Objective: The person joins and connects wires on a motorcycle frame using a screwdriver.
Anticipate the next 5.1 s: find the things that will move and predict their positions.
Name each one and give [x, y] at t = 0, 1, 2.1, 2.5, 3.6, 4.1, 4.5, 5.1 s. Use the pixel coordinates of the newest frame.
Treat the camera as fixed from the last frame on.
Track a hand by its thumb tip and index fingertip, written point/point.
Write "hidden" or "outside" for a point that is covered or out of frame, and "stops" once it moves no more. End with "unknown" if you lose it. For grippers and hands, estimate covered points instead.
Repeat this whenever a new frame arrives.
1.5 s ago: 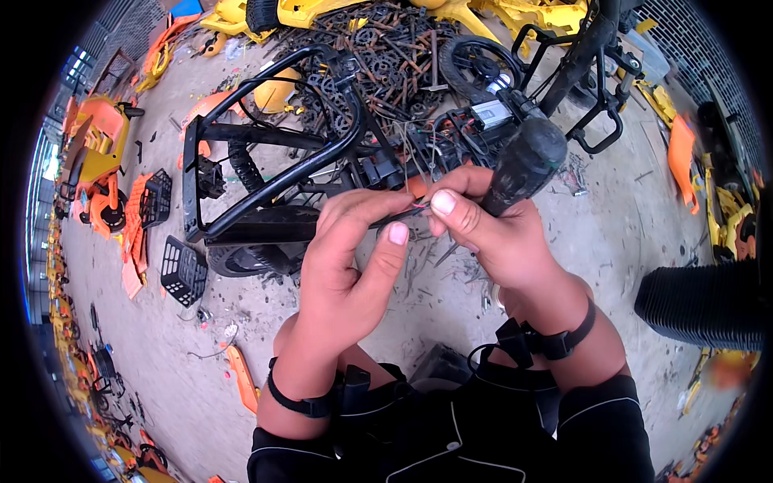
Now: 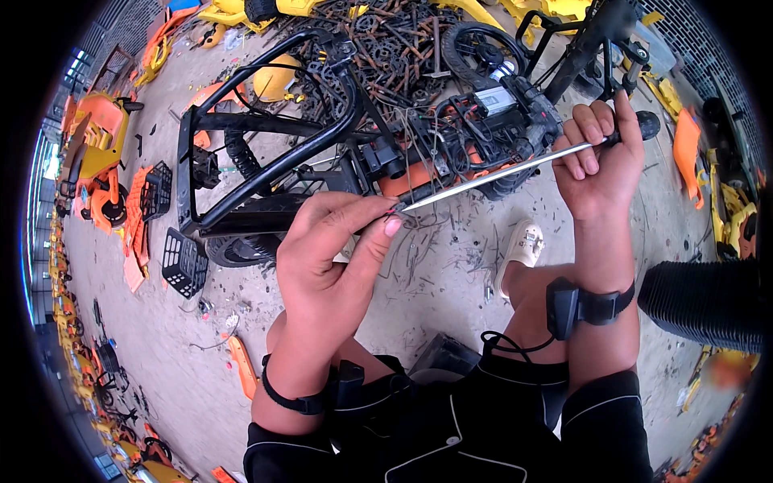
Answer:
long screwdriver with black handle: [543, 159] [539, 160] [549, 173] [543, 171] [496, 211] [484, 198] [476, 185] [436, 154]
thin black cable with red and black wires: [395, 214] [390, 218] [380, 221] [379, 212] [407, 228] [392, 203] [405, 190] [391, 175]
left hand: [396, 225]/[389, 204] [394, 227]/[387, 206] [385, 230]/[379, 215] [383, 223]/[381, 207] [393, 237]/[416, 220] [384, 234]/[395, 225] [395, 188]/[396, 191] [387, 179]/[382, 187]
right hand: [620, 95]/[609, 132] [613, 94]/[610, 131] [641, 112]/[629, 154] [636, 115]/[624, 154] [427, 200]/[426, 186] [412, 198]/[416, 187] [423, 184]/[414, 188] [400, 170]/[400, 180]

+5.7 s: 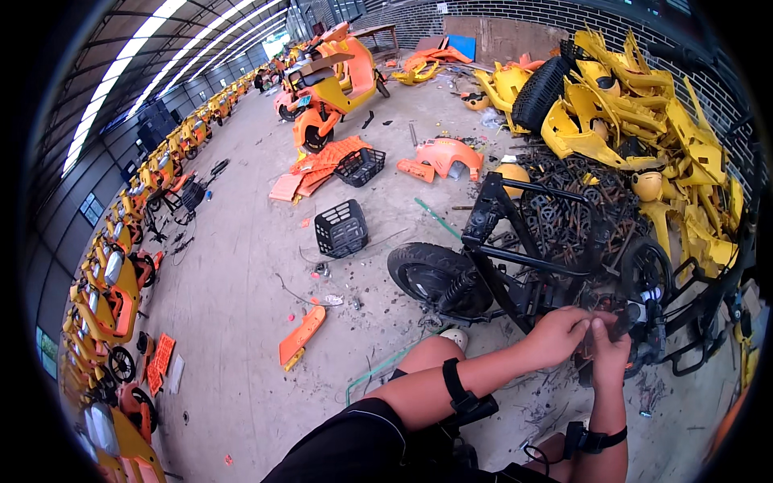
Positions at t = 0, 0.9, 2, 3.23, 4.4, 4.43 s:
long screwdriver with black handle: [621, 325] [606, 343] [588, 378] [580, 364] [609, 368] [605, 370]
thin black cable with red and black wires: [592, 320] [576, 318] [578, 341] [567, 335] [570, 315] [570, 315]
left hand: [586, 324]/[589, 319] [570, 321]/[577, 315] [577, 334]/[582, 338] [567, 321]/[572, 323] [566, 326]/[571, 312] [566, 326]/[571, 313]
right hand: [595, 322]/[593, 320] [574, 323]/[582, 316] [578, 342]/[587, 340] [573, 330]/[576, 330] [620, 339]/[619, 336] [610, 346]/[608, 343]

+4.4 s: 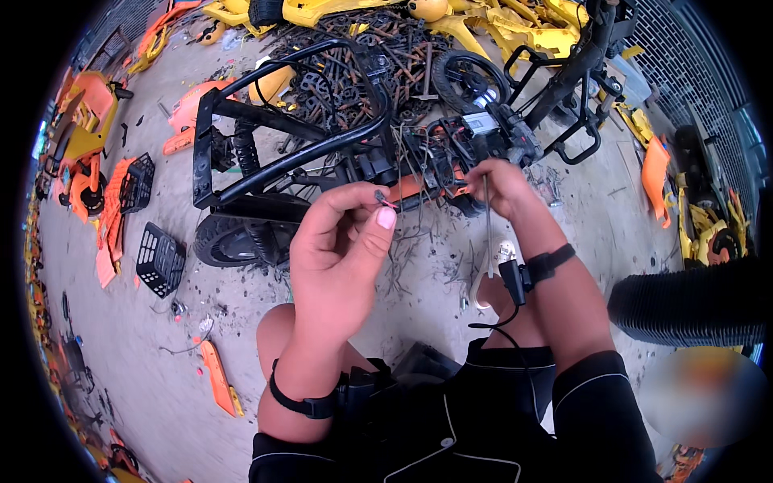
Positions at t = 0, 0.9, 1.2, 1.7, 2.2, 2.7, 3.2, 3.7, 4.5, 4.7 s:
long screwdriver with black handle: [487, 200] [445, 175] [439, 179] [438, 167] stops
thin black cable with red and black wires: [385, 200] [380, 207] [377, 213] [382, 219] [387, 222] [390, 252] [391, 268] [394, 295] [384, 296] [381, 295]
left hand: [392, 218]/[385, 196] [382, 218]/[378, 199] [376, 222]/[372, 205] [377, 228]/[375, 213] [386, 234]/[385, 213] [384, 261]/[382, 246] [382, 280]/[373, 274] [390, 309]/[381, 295] [380, 303]/[375, 289] [377, 299]/[371, 287]
right hand: [474, 175]/[470, 172] [445, 181]/[447, 170] [430, 166]/[430, 166] [384, 228]/[391, 241] [393, 234]/[399, 242] [401, 264]/[419, 264] [402, 286]/[417, 276] [408, 307]/[429, 301] [397, 308]/[412, 303] [393, 307]/[406, 301]

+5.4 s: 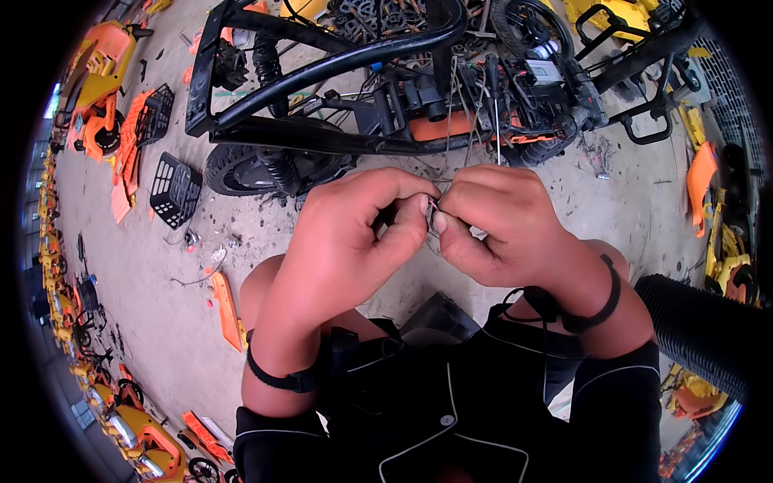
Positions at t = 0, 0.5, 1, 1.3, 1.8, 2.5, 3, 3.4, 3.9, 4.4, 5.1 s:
thin black cable with red and black wires: [431, 213] [447, 194] [447, 191] [467, 199] [466, 192] [475, 191] [459, 177] [461, 177] [466, 180] [463, 182] [457, 171]
left hand: [417, 205]/[422, 203] [435, 192]/[442, 172] [439, 189]/[446, 170] [459, 199]/[463, 180] [456, 193]/[458, 176] [458, 198]/[466, 172] [454, 191]/[454, 145] [463, 210]/[455, 144] [460, 205]/[462, 153] [452, 198]/[451, 151] [441, 178]/[430, 134]
right hand: [446, 221]/[458, 217] [449, 212]/[448, 221] [455, 187]/[446, 205] [467, 197]/[474, 217] [467, 200]/[483, 214] [487, 215]/[489, 192] [456, 201]/[449, 182] [454, 198]/[451, 181] [452, 205]/[439, 192] [454, 211]/[435, 196] [454, 200]/[442, 200]

